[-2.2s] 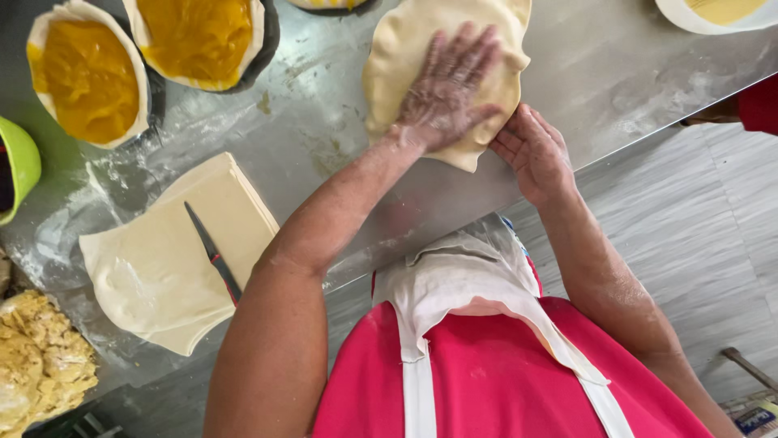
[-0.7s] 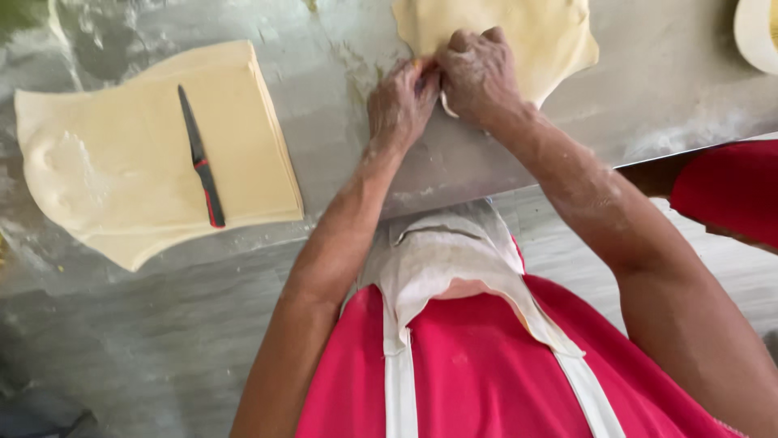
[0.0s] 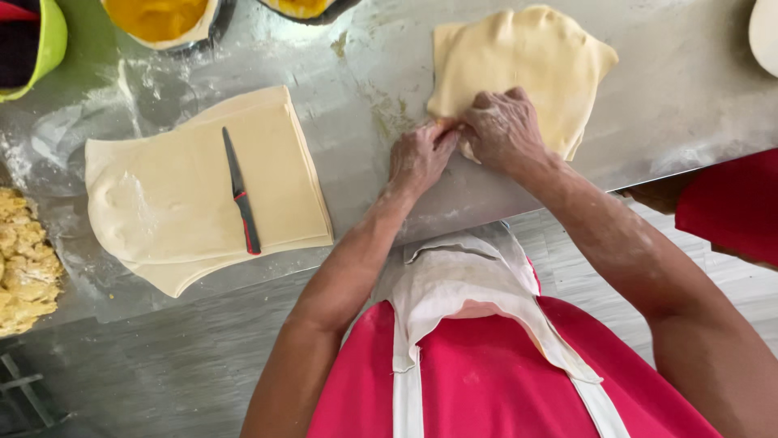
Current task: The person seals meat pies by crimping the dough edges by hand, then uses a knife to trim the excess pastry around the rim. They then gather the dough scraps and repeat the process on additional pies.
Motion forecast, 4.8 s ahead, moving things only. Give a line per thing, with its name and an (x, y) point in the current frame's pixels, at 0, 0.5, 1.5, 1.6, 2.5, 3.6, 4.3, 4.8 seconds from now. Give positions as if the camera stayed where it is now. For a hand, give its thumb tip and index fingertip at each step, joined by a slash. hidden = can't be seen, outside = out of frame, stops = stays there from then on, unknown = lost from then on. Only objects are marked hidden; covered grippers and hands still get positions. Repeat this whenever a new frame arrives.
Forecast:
pie with crimped pastry lid: (520, 83) (526, 75) (541, 109) (535, 106) (545, 122) (558, 111) (548, 138) (543, 150)
left hand: (452, 120)/(453, 108) (459, 124)/(458, 112) (464, 107)/(463, 97) (462, 134)/(459, 129) (477, 114)/(481, 100) (481, 132)/(483, 120) (482, 122)/(481, 110) (475, 151)/(476, 136)
right hand: (466, 114)/(462, 111) (467, 126)/(466, 118) (466, 103)/(467, 102) (463, 127)/(462, 126) (477, 126)/(479, 119) (485, 137)/(493, 131) (489, 125)/(493, 125) (478, 151)/(479, 149)

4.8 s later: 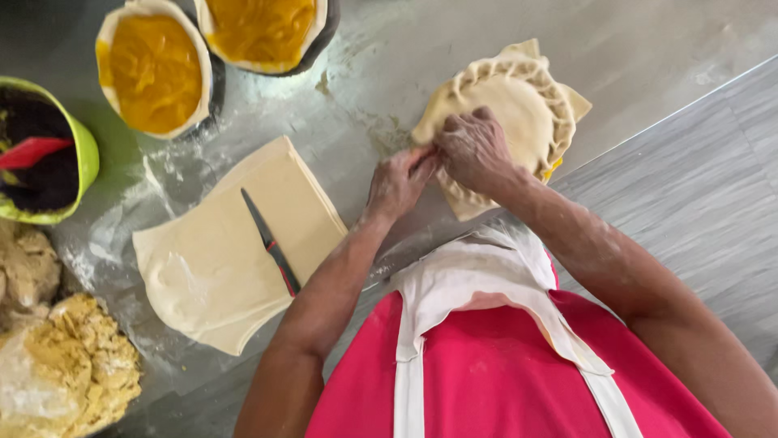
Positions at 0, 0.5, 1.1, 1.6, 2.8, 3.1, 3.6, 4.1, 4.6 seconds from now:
pie with crimped pastry lid: (501, 128) (503, 122) (483, 121) (464, 154) (730, 76) (703, 94) (588, 133) (697, 90) (669, 136)
knife with red and black handle: (270, 243) (270, 243) (262, 243) (258, 244) (512, 152) (531, 164) (459, 116) (553, 167) (539, 155)
left hand: (432, 145)/(431, 131) (434, 108)/(438, 89) (439, 178)/(445, 179) (284, 224)/(241, 209) (491, 135)/(465, 126) (487, 117)/(465, 105) (446, 119)/(420, 123) (510, 152)/(485, 126) (502, 113)/(484, 92)
right hand: (439, 144)/(440, 141) (448, 110)/(451, 97) (523, 70)/(535, 55) (626, 36)/(570, 46) outside (684, 65)/(615, 55) (697, 60)/(627, 53) (699, 54)/(627, 48) (706, 50)/(630, 46)

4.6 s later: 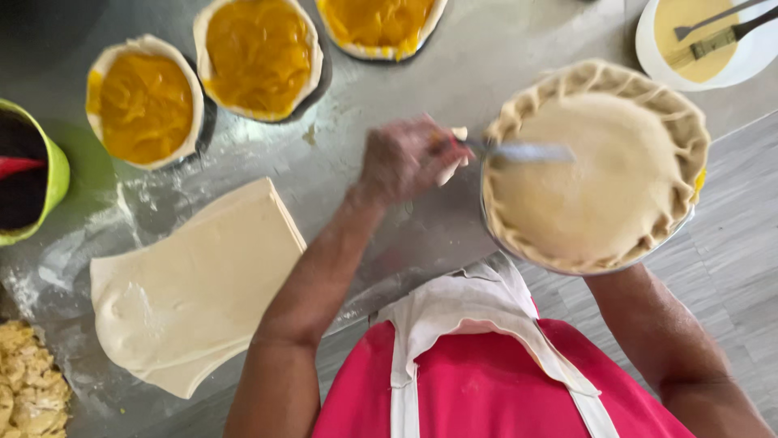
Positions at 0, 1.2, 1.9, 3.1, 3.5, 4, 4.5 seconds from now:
pie with crimped pastry lid: (593, 168) (578, 175) (550, 212) (615, 31) outside outside hidden
knife with red and black handle: (498, 150) (499, 136) (457, 113) (221, 170) stops
left hand: (469, 136)/(455, 121) (470, 142)/(451, 131) (448, 124)/(425, 122) (507, 54)/(530, 36) outside outside unknown
right hand: (612, 106)/(561, 100) (607, 111)/(554, 111) (584, 116)/(534, 118) (747, 8)/(675, 10) outside outside outside

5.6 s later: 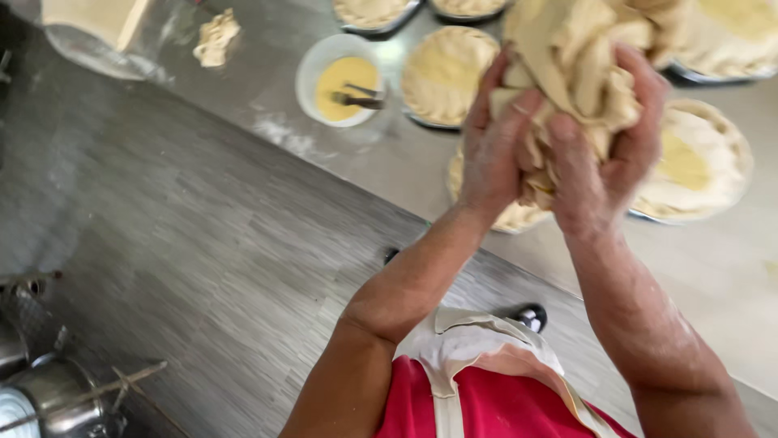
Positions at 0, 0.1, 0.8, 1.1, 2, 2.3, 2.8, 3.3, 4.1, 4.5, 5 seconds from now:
large bunch of dough scraps: (583, 79) (411, 48) (208, 58) (247, 81) (131, 136) (77, 157) outside outside outside outside hidden
left hand: (532, 101)/(520, 59) (397, 60)/(390, 26) (257, 47)/(239, 29) (309, 105)/(269, 84) (98, 94)/(128, 69) (117, 149)/(139, 122) (32, 286)/(39, 253) outside/(6, 394) outside/(27, 419) outside unknown
right hand: (570, 125)/(618, 68) (417, 75)/(455, 13) outside (325, 67)/(319, 43) outside (341, 95)/(341, 80) (93, 215)/(61, 223) outside/(34, 347) (53, 432)/(45, 392) (142, 376)/(133, 364) (178, 394)/(177, 380)

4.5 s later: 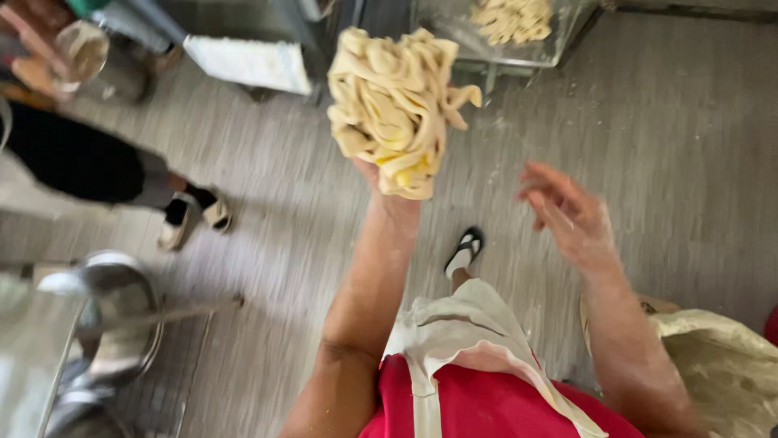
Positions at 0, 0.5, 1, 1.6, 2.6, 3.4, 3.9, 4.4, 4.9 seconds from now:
right hand: (536, 197)/(531, 167) (500, 216)/(502, 197) (444, 254)/(457, 240) (423, 336)/(445, 326) (538, 382)/(557, 384) outside outside unknown

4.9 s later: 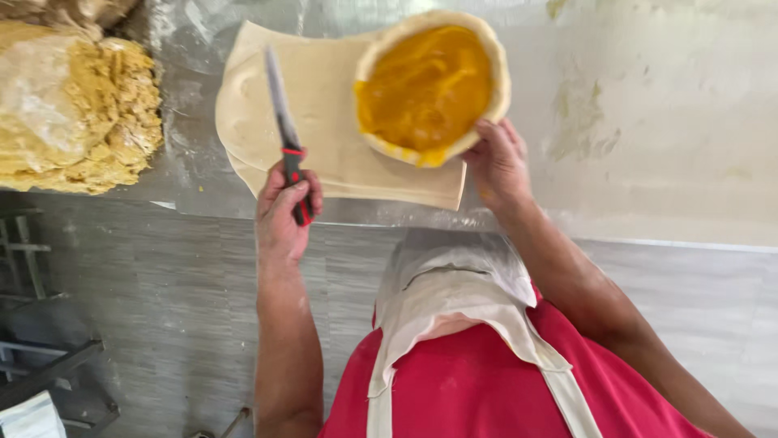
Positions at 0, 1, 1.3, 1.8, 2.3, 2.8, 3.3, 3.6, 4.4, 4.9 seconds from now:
knife with red and black handle: (289, 144) (386, 89) (392, 75) (380, 181) (289, 113) stops
pie with orange filling: (432, 88) (459, 94) (464, 102) (468, 93) (576, 116) (574, 127) stops
square sheet of pastry dough: hidden hidden hidden (430, 164) (430, 164) (391, 117) (408, 133) (431, 148) (567, 143) (597, 112)
left hand: (301, 183)/(300, 150) (384, 140)/(366, 107) (387, 106)/(375, 75) (366, 264)/(354, 227) (356, 65)/(349, 52) (357, 101)/(356, 100) (376, 132)/(362, 113) (397, 126)/(391, 123) (520, 140)/(530, 122) (605, 102)/(634, 60)
right hand: (487, 117)/(480, 105) (490, 136)/(490, 146) (491, 141)/(490, 150) (496, 128)/(496, 137) (612, 161)/(601, 166) (614, 137)/(607, 134) (437, 130)/(446, 108) (476, 141)/(473, 136) (600, 189)/(616, 172) (672, 131)/(681, 127)

